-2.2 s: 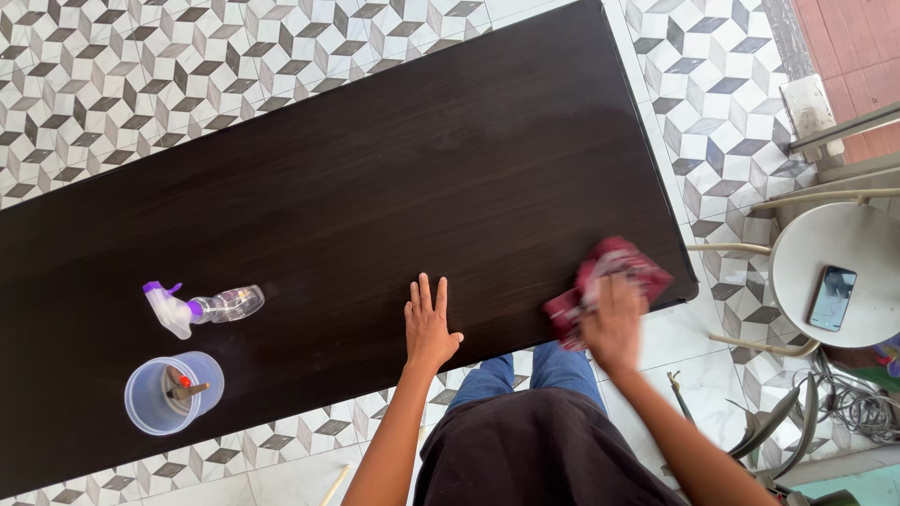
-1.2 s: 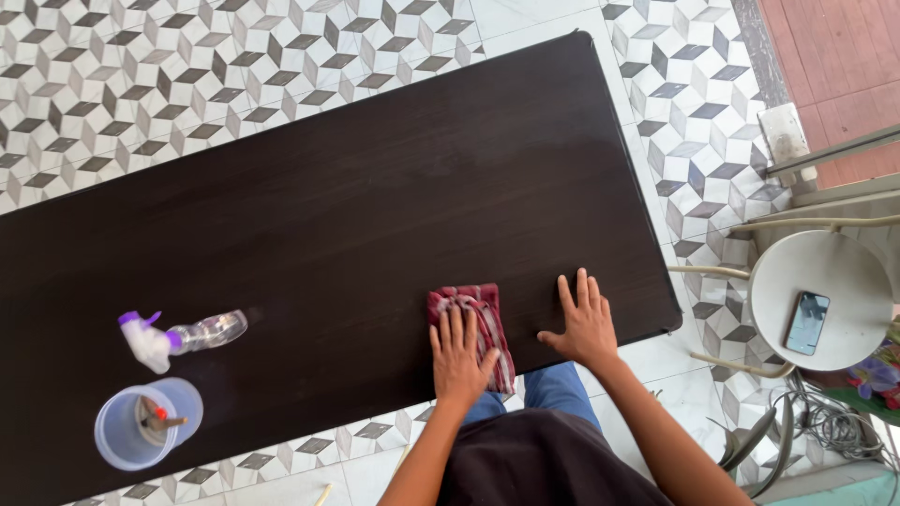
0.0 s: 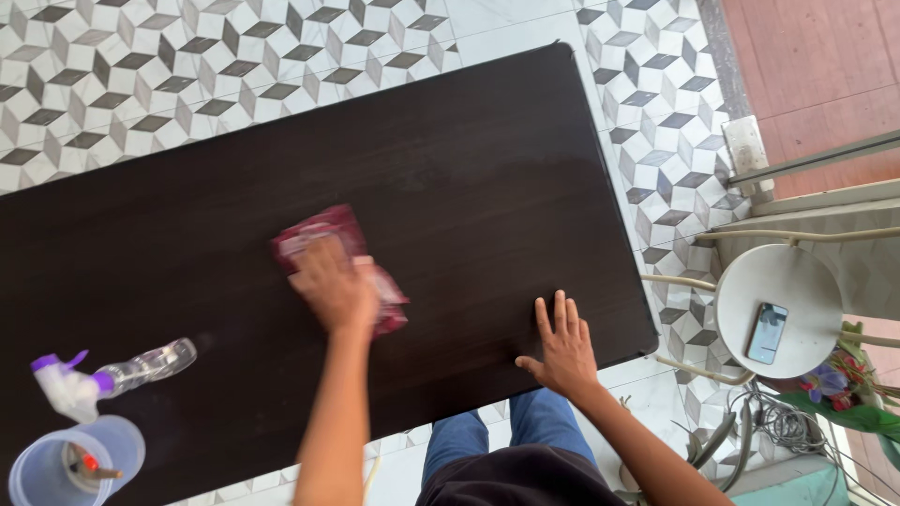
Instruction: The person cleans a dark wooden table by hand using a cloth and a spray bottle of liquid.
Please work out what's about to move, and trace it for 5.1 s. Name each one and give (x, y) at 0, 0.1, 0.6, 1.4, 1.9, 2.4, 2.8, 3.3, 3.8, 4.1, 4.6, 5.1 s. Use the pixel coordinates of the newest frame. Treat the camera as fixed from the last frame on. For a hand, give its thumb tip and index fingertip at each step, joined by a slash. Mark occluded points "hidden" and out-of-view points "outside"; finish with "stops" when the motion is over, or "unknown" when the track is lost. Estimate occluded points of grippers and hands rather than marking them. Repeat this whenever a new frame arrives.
maroon plaid cloth: (339, 271) (427, 287) (317, 341) (444, 371) (311, 364) (462, 286) (478, 296) (567, 236) (608, 326) (610, 318) (567, 209) (592, 341)
left hand: (365, 263)/(327, 238) (445, 281)/(424, 245) (341, 330)/(303, 309) (467, 393)/(449, 356) (335, 354)/(293, 335) (485, 279)/(460, 244) (438, 341)/(393, 304) (434, 360)/(385, 315) (431, 359)/(381, 314) (430, 361)/(381, 317) (488, 342)/(457, 284) (471, 353)/(445, 295)
right hand: (517, 363)/(541, 301) (517, 363)/(542, 301) (523, 360)/(548, 300) (526, 358)/(551, 297) (521, 362)/(547, 300) (519, 364)/(542, 303) (450, 324)/(465, 273) (525, 230)/(543, 191) (573, 323)/(595, 285) (577, 311)/(596, 277) (529, 206)/(545, 169) (549, 359)/(565, 317)

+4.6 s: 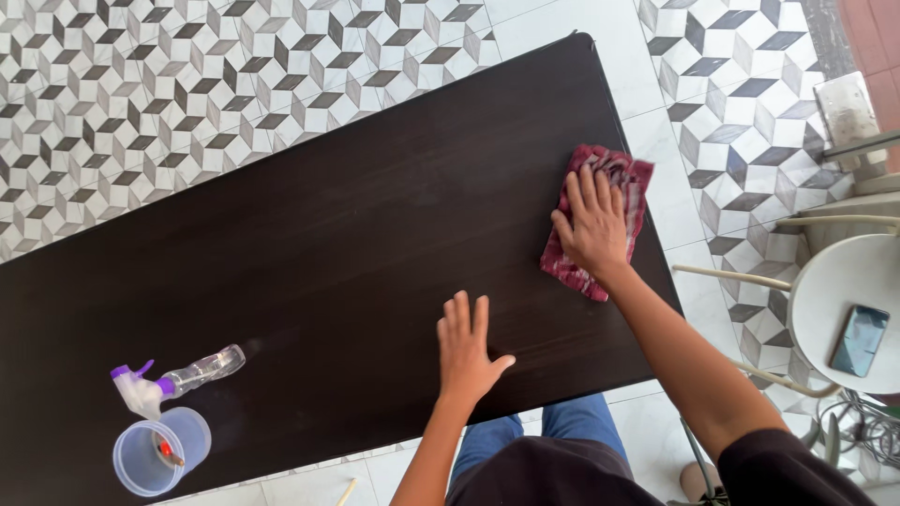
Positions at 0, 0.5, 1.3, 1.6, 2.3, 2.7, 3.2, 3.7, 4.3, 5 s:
maroon plaid cloth: (598, 221) (623, 365) (550, 252) (568, 369) (512, 244) (529, 355) (520, 326) (486, 286) (500, 353) (475, 359)
left hand: (509, 360)/(477, 299) (492, 370)/(465, 309) (470, 376)/(434, 318) (464, 374)/(428, 317) (448, 380)/(400, 327) (444, 382)/(395, 329) (431, 400)/(395, 343) (429, 400)/(393, 342) (423, 403)/(381, 354) (423, 406)/(381, 355)
right hand: (555, 217)/(573, 177) (575, 380)/(594, 337) (511, 253)/(520, 213) (533, 380)/(539, 343) (474, 246)/(478, 207) (496, 366)/(494, 327) (488, 333)/(485, 295) (453, 298)/(447, 260) (475, 371)/(462, 335) (447, 378)/(433, 343)

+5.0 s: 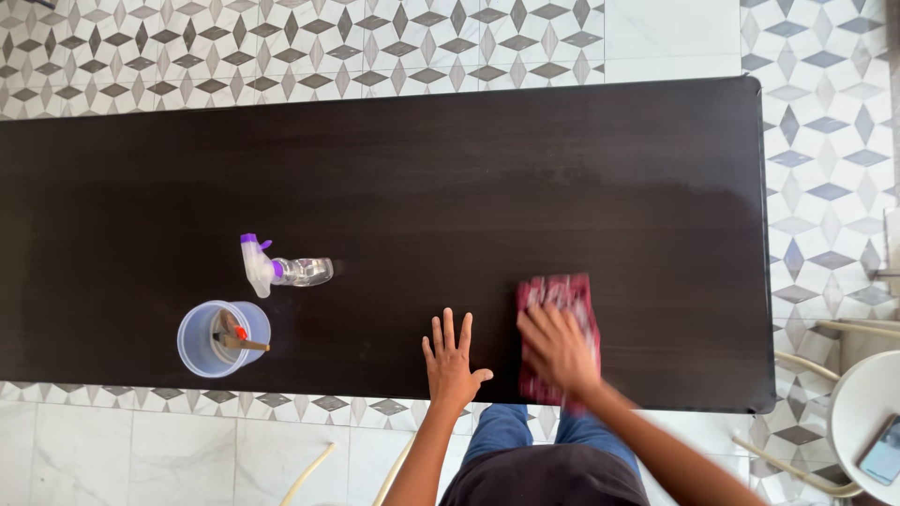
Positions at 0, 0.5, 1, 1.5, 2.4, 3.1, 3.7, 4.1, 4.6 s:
maroon plaid cloth: (558, 340) (556, 329) (537, 260) (521, 370) (484, 242) (469, 357) (445, 261) (423, 362) (407, 317)
left hand: (490, 374)/(466, 314) (491, 372)/(467, 311) (493, 372)/(466, 312) (484, 376)/(464, 318) (507, 238)/(468, 212) (490, 355)/(450, 334) (464, 259)/(430, 232) (445, 367)/(413, 336) (428, 321)/(401, 286)
right hand: (525, 352)/(521, 315) (529, 336)/(519, 302) (505, 272)/(499, 237) (526, 381)/(517, 343) (567, 357)/(576, 288) (570, 343)/(579, 280) (532, 356)/(538, 285) (528, 339)/(555, 280) (523, 338)/(553, 280)

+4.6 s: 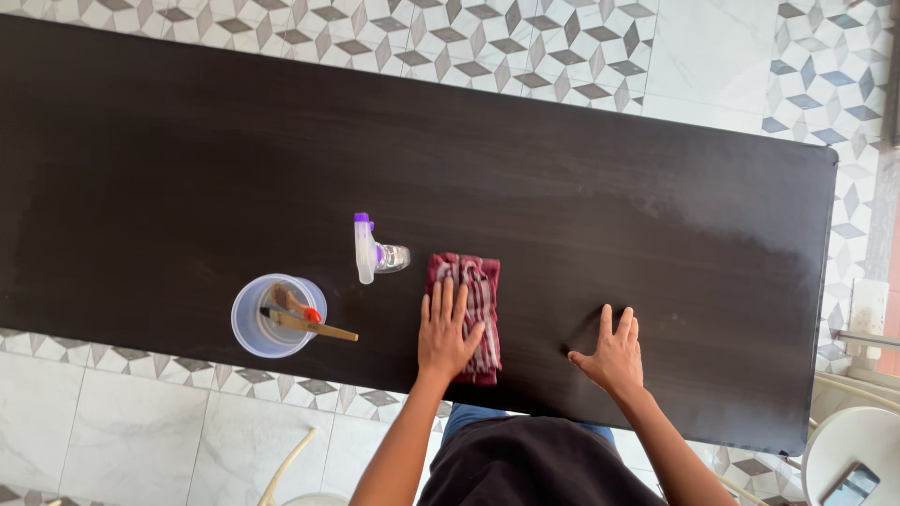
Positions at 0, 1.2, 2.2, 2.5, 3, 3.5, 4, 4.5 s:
maroon plaid cloth: (463, 318) (476, 328) (462, 219) (579, 298) (449, 246) (555, 337) (424, 314) (517, 353)
left hand: (483, 325)/(462, 284) (496, 333)/(474, 294) (483, 225)/(461, 190) (592, 308)/(584, 265) (468, 253)/(444, 221) (573, 351)/(560, 306) (446, 318)/(417, 288) (534, 363)/(514, 325)
right hand: (570, 356)/(609, 305) (569, 350)/(607, 304) (568, 352)/(607, 306) (577, 357)/(606, 309) (570, 355)/(607, 310) (598, 365)/(618, 321) (593, 364)/(609, 320) (592, 365)/(606, 320)

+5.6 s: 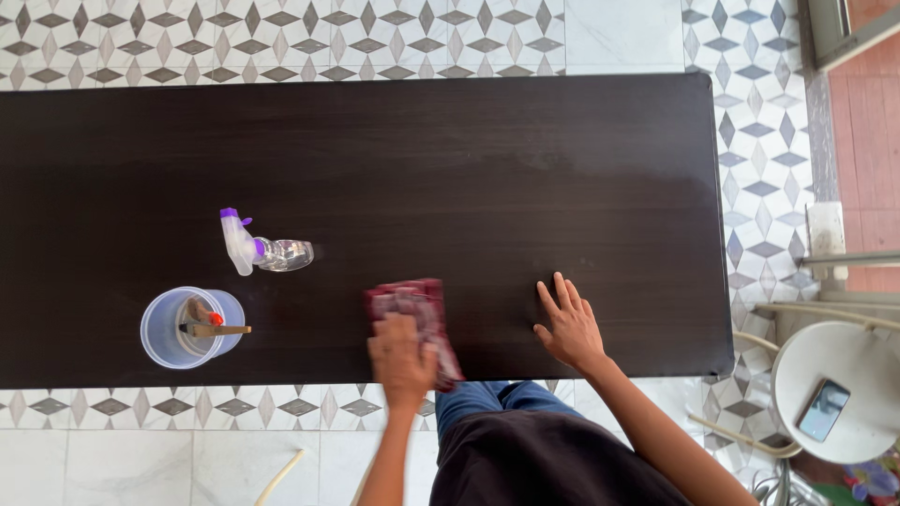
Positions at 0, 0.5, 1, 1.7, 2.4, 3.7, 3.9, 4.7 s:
maroon plaid cloth: (413, 335) (437, 327) (496, 331) (578, 320) (613, 292) (632, 254) (543, 240) (577, 203)
left hand: (431, 346)/(407, 316) (456, 329)/(422, 310) (440, 352)/(402, 318) (434, 358)/(387, 319) (435, 359)/(386, 320) unknown
right hand: (535, 328)/(541, 283) (537, 324)/(544, 281) (463, 358)/(475, 309) (547, 329)/(558, 292) (586, 289)/(598, 260) (602, 244)/(625, 222) (514, 241)/(525, 211) (552, 202)/(563, 174)

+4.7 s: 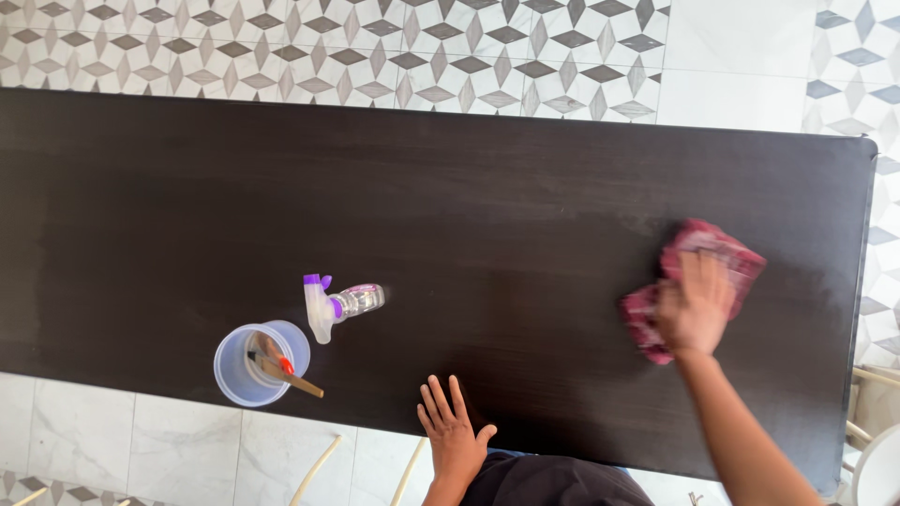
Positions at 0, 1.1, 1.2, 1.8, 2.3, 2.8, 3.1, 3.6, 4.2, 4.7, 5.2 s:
maroon plaid cloth: (692, 290) (684, 284) (702, 289) (589, 374) (748, 398) (572, 419) (762, 462) (689, 437) (784, 460) (719, 440) (592, 425)
right hand: (660, 281)/(680, 252) (651, 275)/(675, 246) (671, 275)/(701, 248) (566, 378)/(569, 344) (706, 378)/(739, 357) (552, 448)/(554, 413) (720, 462)/(742, 435) (645, 438)/(669, 409) (740, 453)/(773, 431) (677, 433)/(710, 413) (563, 440)/(574, 403)

